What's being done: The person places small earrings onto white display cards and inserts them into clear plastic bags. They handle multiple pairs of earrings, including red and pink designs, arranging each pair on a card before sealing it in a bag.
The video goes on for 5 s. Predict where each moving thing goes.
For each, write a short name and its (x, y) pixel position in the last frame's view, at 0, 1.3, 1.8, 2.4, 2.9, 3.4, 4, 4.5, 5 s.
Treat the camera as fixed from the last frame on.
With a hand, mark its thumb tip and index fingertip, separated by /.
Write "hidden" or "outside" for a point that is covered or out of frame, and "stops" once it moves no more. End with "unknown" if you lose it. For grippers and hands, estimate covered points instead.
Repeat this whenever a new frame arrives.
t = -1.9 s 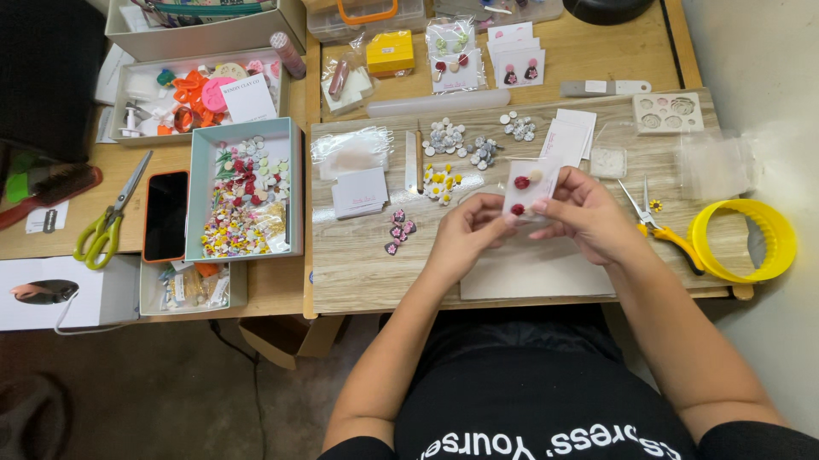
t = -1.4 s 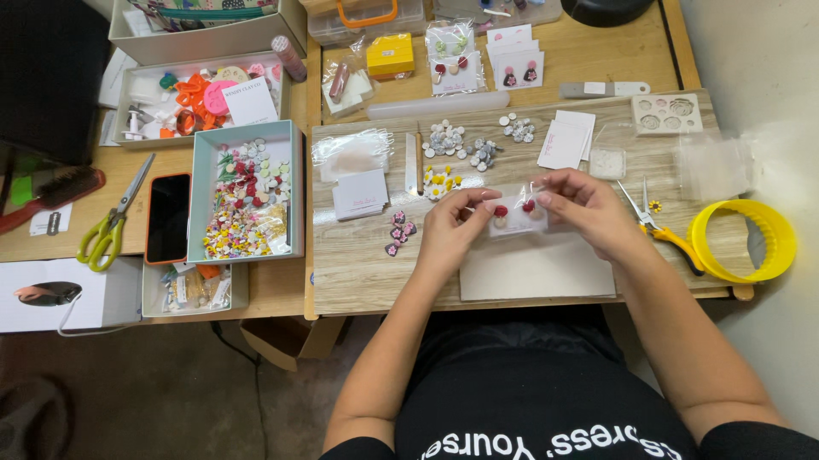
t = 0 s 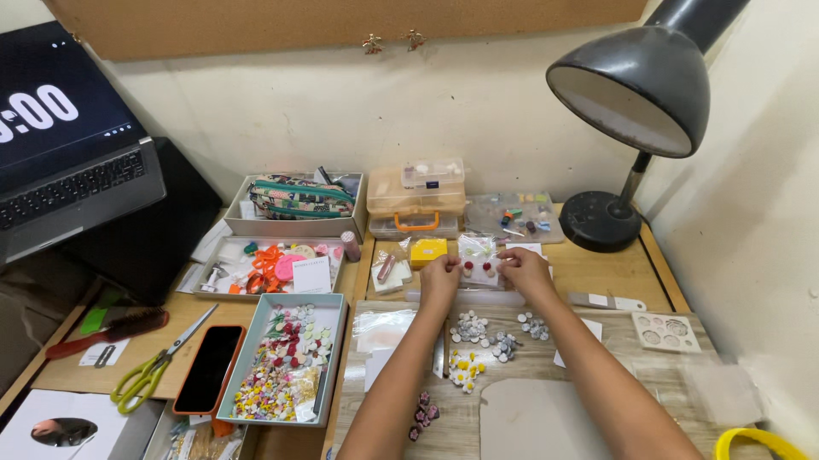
left hand: (461, 267)/(459, 264) (490, 380)/(491, 376) (504, 414)/(507, 423) (501, 412)/(513, 417) (515, 422)/(513, 426) (509, 416)/(516, 412) (515, 419)/(519, 408) (530, 392)/(520, 355) (531, 341)/(514, 298)
right hand: (498, 271)/(496, 258) (541, 369)/(532, 361) (549, 414)/(544, 421) (548, 410)/(540, 414) (538, 418)/(537, 421) (548, 408)/(545, 409) (546, 408)/(542, 405) (552, 383)/(549, 374) (544, 345)/(545, 307)

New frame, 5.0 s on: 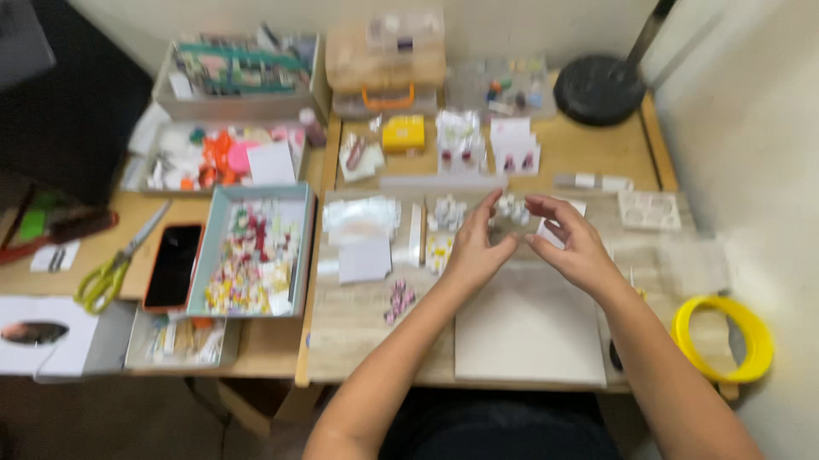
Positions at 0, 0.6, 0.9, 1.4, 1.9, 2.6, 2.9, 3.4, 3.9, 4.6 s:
white card with dark pink earrings: (517, 161) (521, 162) (523, 163) (523, 167) (526, 167) (540, 159) (540, 168) (506, 298) (510, 319) (515, 317)
stacked white cards with pink earrings: (511, 129) (520, 131) (519, 131) (518, 134) (520, 134) (533, 124) (542, 128) (505, 262) (510, 288) (515, 296)
left hand: (514, 237)/(498, 192) (522, 156)/(502, 114) (519, 161)/(499, 118) (515, 160)/(498, 121) (519, 156)/(503, 125) (534, 153)/(518, 109) (541, 165)/(522, 111) (499, 301)/(481, 244) (510, 323)/(493, 269) (503, 327)/(502, 282)
right hand: (527, 241)/(531, 201) (517, 166)/(535, 100) (513, 168)/(528, 106) (517, 164)/(523, 109) (512, 156)/(522, 116) (530, 144)/(534, 114) (543, 152)/(548, 116) (508, 291)/(513, 239) (519, 311)/(523, 260) (523, 328)/(525, 274)

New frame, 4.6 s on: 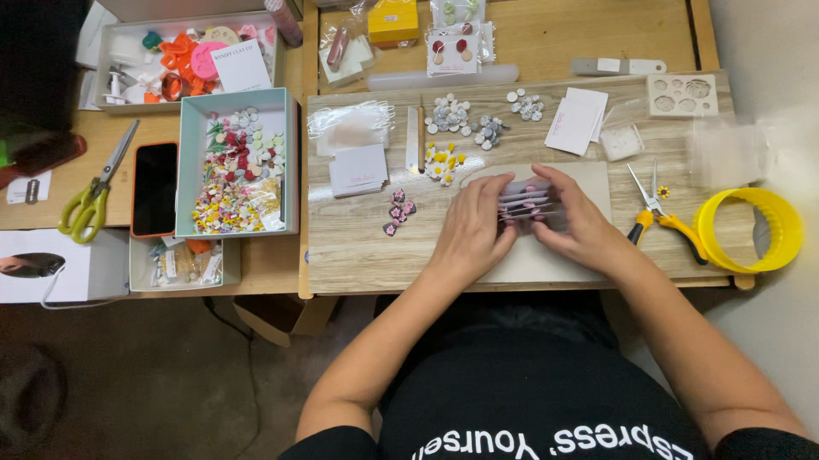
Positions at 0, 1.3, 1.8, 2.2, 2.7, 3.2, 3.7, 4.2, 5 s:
white card with dark pink earrings: (523, 216) (514, 212) (518, 213) (521, 233) (524, 228) (552, 215) (547, 205) (553, 196) (553, 196)
stacked white cards with pink earrings: (525, 190) (503, 179) (501, 171) stops
left hand: (510, 226)/(510, 175) (502, 227)/(499, 195) (503, 227)/(507, 197) (507, 225)/(497, 220) (503, 210)/(502, 195) (487, 200)/(482, 170) (486, 194)/(484, 189) (480, 182)/(484, 174) (482, 187)/(489, 178)
right hand: (532, 227)/(535, 167) (527, 222)/(517, 187) (529, 224)/(538, 195) (529, 238)/(537, 211) (529, 232)/(535, 210) (561, 226)/(551, 185) (554, 213)/(547, 189) (536, 198)/(529, 169) (543, 189)/(535, 166)

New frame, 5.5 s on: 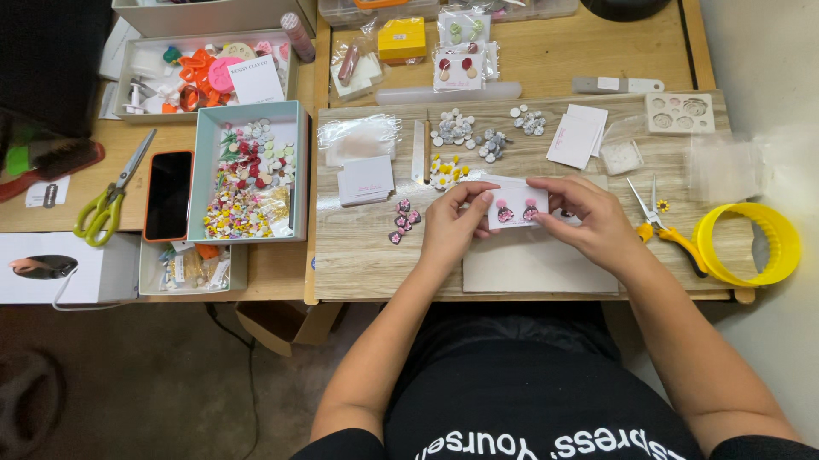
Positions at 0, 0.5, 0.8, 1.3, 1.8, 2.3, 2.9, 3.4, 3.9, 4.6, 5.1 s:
white card with pink floral earrings: (517, 208) (518, 205) (516, 206) (517, 206) (515, 208) (519, 208) (517, 214) (455, 139) (255, 106) (235, 124) (237, 124)
left hand: (487, 195)/(495, 187) (489, 194)/(495, 187) (485, 192)/(493, 185) (486, 193)/(493, 186) (488, 194)/(493, 187) (493, 197)/(495, 186) (498, 200)/(500, 196) (433, 131)/(440, 127) (235, 95)/(242, 91) (225, 119)/(234, 114) (221, 116)/(227, 116)
right hand: (536, 215)/(533, 179) (520, 226)/(516, 214) (526, 221)/(525, 186) (532, 218)/(535, 179) (549, 201)/(542, 181) (548, 199)/(545, 182) (544, 206)/(542, 189) (479, 132)/(476, 115) (280, 90)/(277, 77) (254, 111)/(251, 106) (253, 108)/(253, 105)

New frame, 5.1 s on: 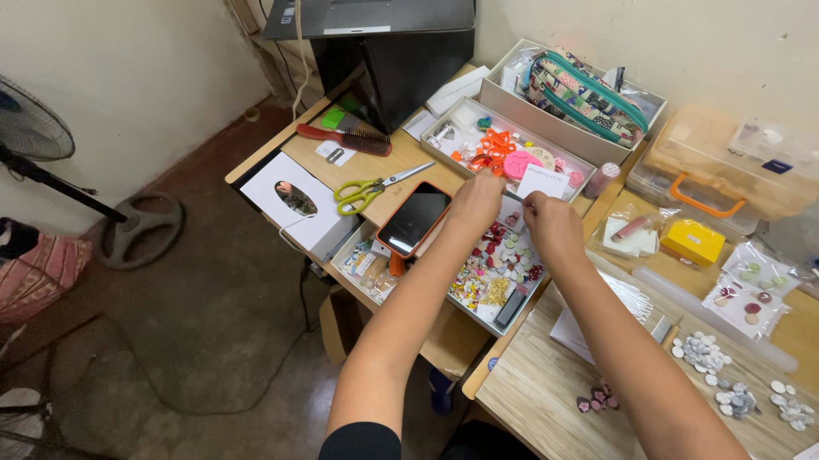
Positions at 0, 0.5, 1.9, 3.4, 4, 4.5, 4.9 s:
left hand: (495, 196)/(499, 198) (563, 203)/(561, 205) outside outside outside outside outside
right hand: (528, 210)/(527, 206) (571, 222)/(574, 218) outside outside outside outside outside

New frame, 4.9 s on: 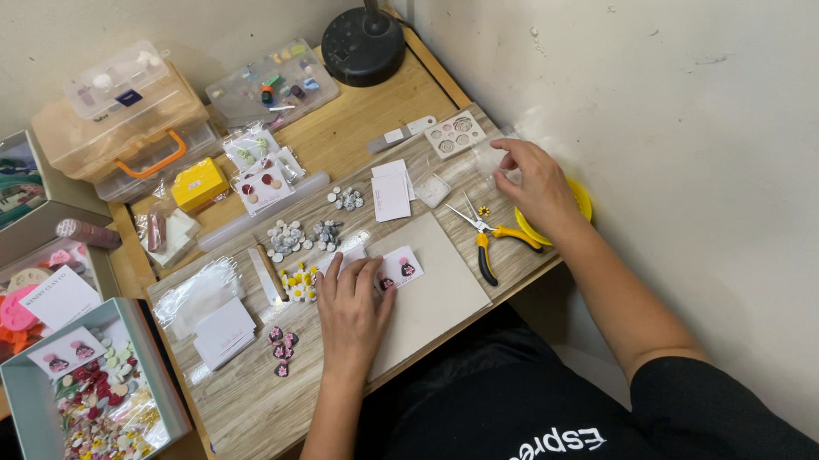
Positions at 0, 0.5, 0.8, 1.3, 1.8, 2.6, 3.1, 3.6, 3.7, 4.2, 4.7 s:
small clear plastic bag: (493, 160) (486, 167) (391, 248) (354, 288) (356, 295) (354, 323) (353, 292) (344, 298) (344, 298) (338, 295) (343, 286)
left hand: (391, 288)/(379, 260) (392, 286)/(369, 257) (376, 287)/(335, 254) (341, 274)/(343, 271) (337, 272)/(349, 276) (356, 288)/(362, 300) (342, 267)/(329, 270) (329, 262)/(318, 275) (325, 261)/(316, 276) (315, 256)/(307, 273) (322, 252)/(316, 267)
right hand: (497, 176)/(493, 146) (488, 160)/(486, 137) (399, 241)/(389, 209) (351, 266)/(342, 261) (355, 267)/(356, 266) (373, 313)/(376, 312) (363, 286)/(377, 270) (342, 283)/(356, 279) (347, 280)/(359, 280) (338, 288)/(349, 279) (352, 275)/(359, 274)

